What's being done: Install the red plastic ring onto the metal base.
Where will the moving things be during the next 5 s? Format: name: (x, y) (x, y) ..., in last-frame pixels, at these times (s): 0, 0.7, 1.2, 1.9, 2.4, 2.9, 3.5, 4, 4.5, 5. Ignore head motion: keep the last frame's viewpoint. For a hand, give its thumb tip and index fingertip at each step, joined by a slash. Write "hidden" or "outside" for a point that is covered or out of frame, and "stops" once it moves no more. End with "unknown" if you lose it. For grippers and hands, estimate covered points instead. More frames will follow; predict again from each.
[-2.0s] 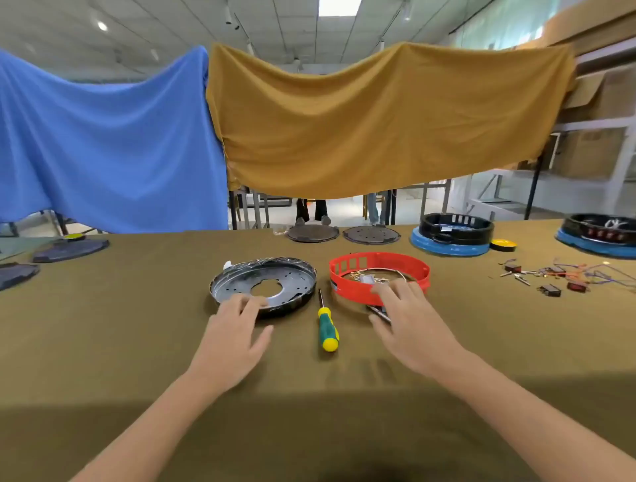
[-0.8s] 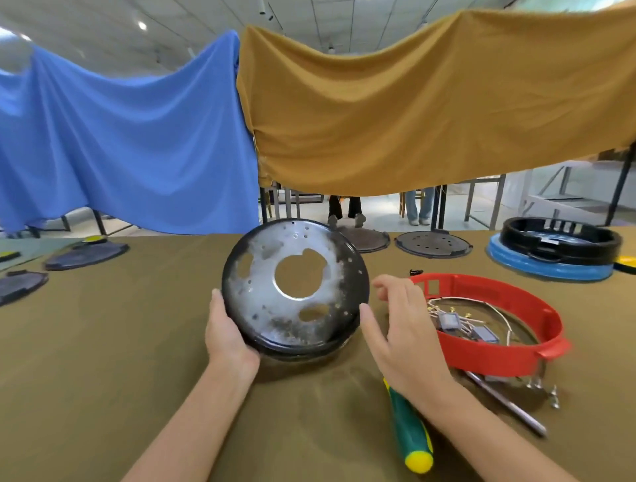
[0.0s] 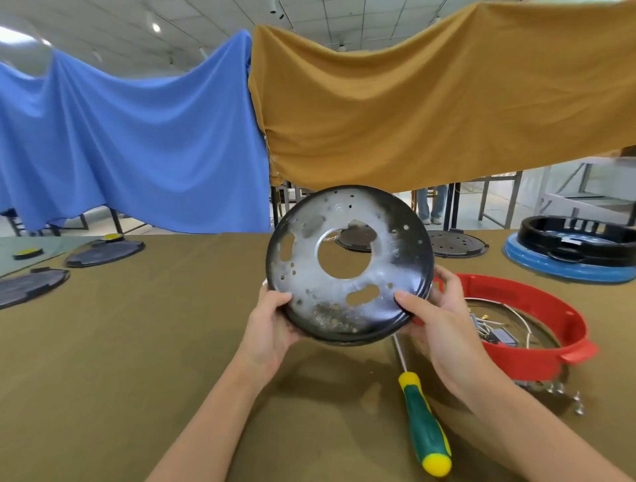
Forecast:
round metal base: (350, 264) (350, 262) (344, 274) (327, 285) (298, 300) (308, 311) (333, 319) stops
red plastic ring: (507, 325) (507, 325) (507, 325) (507, 325) (497, 319) (444, 249) (369, 258) (351, 274) (327, 286) (333, 287)
left hand: (292, 293)/(295, 276) (281, 283)/(296, 280) (280, 283)/(294, 281) (266, 289)/(279, 282) (248, 294)/(251, 290) (262, 299)/(265, 302) (278, 308)/(261, 331) (284, 270)/(300, 290) (264, 281)/(274, 285) (270, 282)/(285, 283)
right hand: (396, 294)/(421, 261) (398, 299)/(428, 259) (395, 299)/(419, 274) (394, 295)/(399, 276) (424, 330)/(438, 323) (407, 282)/(432, 287) (451, 260)/(423, 267) (430, 275)/(409, 286) (382, 280)/(391, 256) (391, 281)/(401, 254)

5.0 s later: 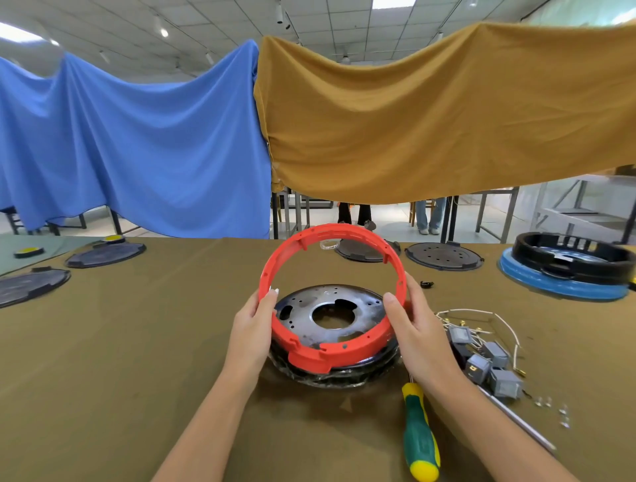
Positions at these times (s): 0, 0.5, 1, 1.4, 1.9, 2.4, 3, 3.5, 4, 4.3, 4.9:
round metal base: (334, 332) (334, 332) (334, 332) (334, 332) (334, 332) (334, 332) (334, 332) (334, 327) (336, 318) (332, 299) (305, 270)
red plastic ring: (333, 297) (348, 309) (336, 310) (340, 310) (341, 314) (335, 314) (335, 314) (334, 315) (335, 307) (331, 293) (317, 275)
left hand: (272, 290)/(286, 291) (282, 295)/(289, 318) (280, 307)/(274, 328) (283, 298)/(290, 310) (286, 296)/(290, 292) (277, 296)/(286, 293) (271, 294)/(276, 291) (272, 296)/(280, 293) (275, 293)/(286, 292) (278, 287)/(281, 284) (279, 280)/(251, 249)
right hand: (389, 293)/(399, 266) (413, 287)/(398, 287) (389, 294)/(386, 286) (391, 295)/(396, 293) (394, 297)/(402, 297) (389, 300)/(396, 298) (410, 296)/(408, 292) (400, 301)/(397, 293) (400, 304)/(384, 315) (400, 293)/(381, 276) (388, 296)/(389, 274)

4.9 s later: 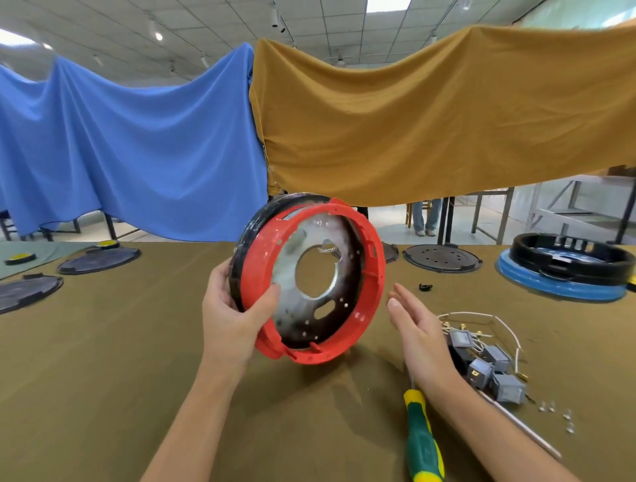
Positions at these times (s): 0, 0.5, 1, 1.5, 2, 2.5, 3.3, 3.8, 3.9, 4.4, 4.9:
round metal base: (304, 276) (334, 295) (335, 303) (330, 308) (330, 297) (335, 292) (324, 312) (325, 314) (327, 314) (330, 314) (332, 318)
red plastic ring: (316, 281) (345, 336) (339, 356) (335, 364) stops
left hand: (277, 287)/(248, 255) (335, 362)/(346, 307) (280, 300)/(260, 287) (266, 319)/(277, 315) (270, 310)/(268, 284) (276, 307)/(270, 287) (259, 316)/(258, 313) (264, 320)/(260, 317) (265, 319)/(260, 318) (303, 330)/(290, 303) (316, 367)/(315, 358)
right hand: (388, 301)/(388, 278) (402, 290)/(382, 300) (385, 316)/(381, 316) (380, 320)/(380, 338) (382, 323)/(378, 332) (398, 311)/(395, 324) (387, 316)/(394, 333) (386, 320)/(395, 334) (387, 319)/(395, 336) (399, 308)/(410, 304) (551, 384)/(538, 369)

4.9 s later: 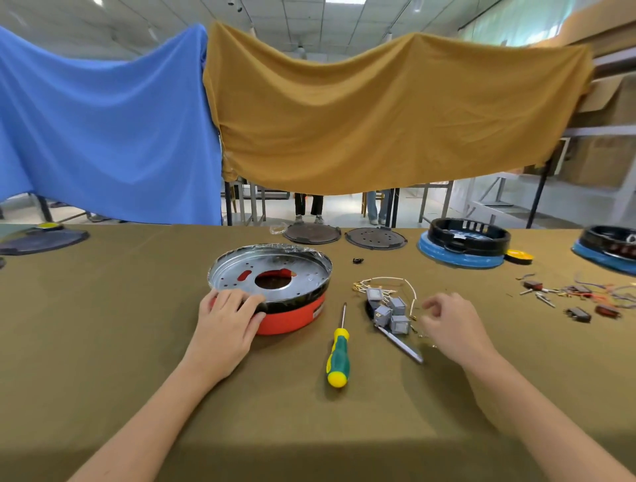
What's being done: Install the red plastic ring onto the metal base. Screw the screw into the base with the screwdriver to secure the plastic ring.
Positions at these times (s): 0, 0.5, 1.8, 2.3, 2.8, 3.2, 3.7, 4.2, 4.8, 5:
round metal base: (270, 276) (271, 276) (256, 210) (271, 219) (277, 223) (276, 223) (272, 223) (253, 237) (258, 258) (251, 264)
left hand: (257, 313)/(257, 309) (256, 314)/(257, 304) (232, 277)/(236, 287) (237, 279)/(246, 289) (241, 280)/(250, 290) (241, 281)/(250, 291) (235, 281)/(251, 290) (235, 287)/(244, 284) (245, 282)/(245, 270) (243, 283)/(243, 269)
right hand: (426, 316)/(420, 308) (417, 319)/(414, 322) (270, 262)/(262, 262) (273, 285)/(267, 288) (269, 284)/(265, 287) (270, 284)/(268, 285) (269, 283)/(265, 284) (265, 302)/(259, 283) (263, 291)/(269, 289) (263, 291)/(258, 281)

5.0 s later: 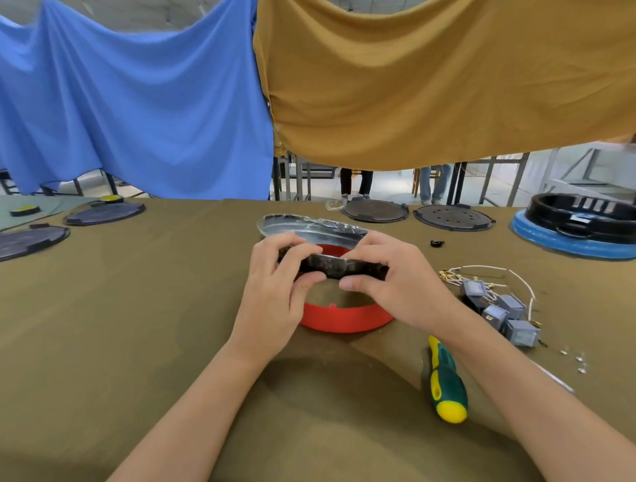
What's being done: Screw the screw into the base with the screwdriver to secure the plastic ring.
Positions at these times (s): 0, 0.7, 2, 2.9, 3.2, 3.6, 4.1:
round metal base: (323, 244) (329, 247) (337, 253) stops
red plastic ring: (341, 298) (341, 298) (332, 296) (333, 297) (333, 297) (333, 297) (332, 312)
left hand: (314, 267)/(313, 250) (288, 246)/(288, 224) (274, 268)/(277, 269) (275, 271)/(278, 270) (274, 271)/(278, 269) (275, 272)/(278, 271) (275, 290)/(278, 280)
right hand: (338, 279)/(332, 266) (343, 277)/(348, 287) (344, 277)/(349, 288) (344, 280)/(347, 290) (347, 278)/(346, 288) (345, 280)/(345, 290) (337, 303)/(342, 312)

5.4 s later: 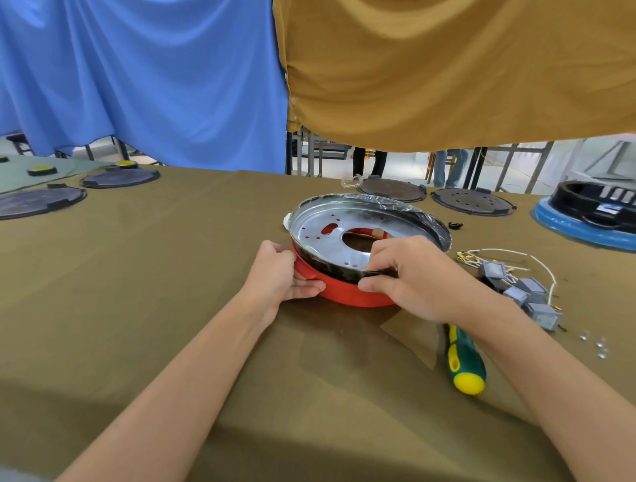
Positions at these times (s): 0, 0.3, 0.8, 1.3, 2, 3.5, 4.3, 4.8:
round metal base: (367, 237) (370, 231) (364, 235) (363, 235) (362, 237) (386, 248) (383, 240) (384, 243)
red plastic ring: (354, 284) (355, 284) (356, 286) (354, 287) (364, 284) (379, 301) (383, 286) (382, 293)
green and yellow screwdriver: (463, 352) (463, 352) (463, 352) (463, 352) (463, 352) (513, 318) (444, 157) (388, 138)
left hand: (290, 260)/(294, 251) (300, 225)/(303, 258) (306, 239)/(296, 253) (306, 238)/(299, 259) (314, 237)/(298, 259) (347, 250)/(319, 264) (309, 224)/(319, 229) (307, 217)/(313, 231)
right hand: (355, 280)/(366, 289) (353, 283)/(370, 287) (353, 281)/(366, 283) (353, 281)/(366, 283) (427, 228)/(423, 231) (498, 301)/(505, 291) (445, 144)/(459, 136) (385, 118)/(390, 110)

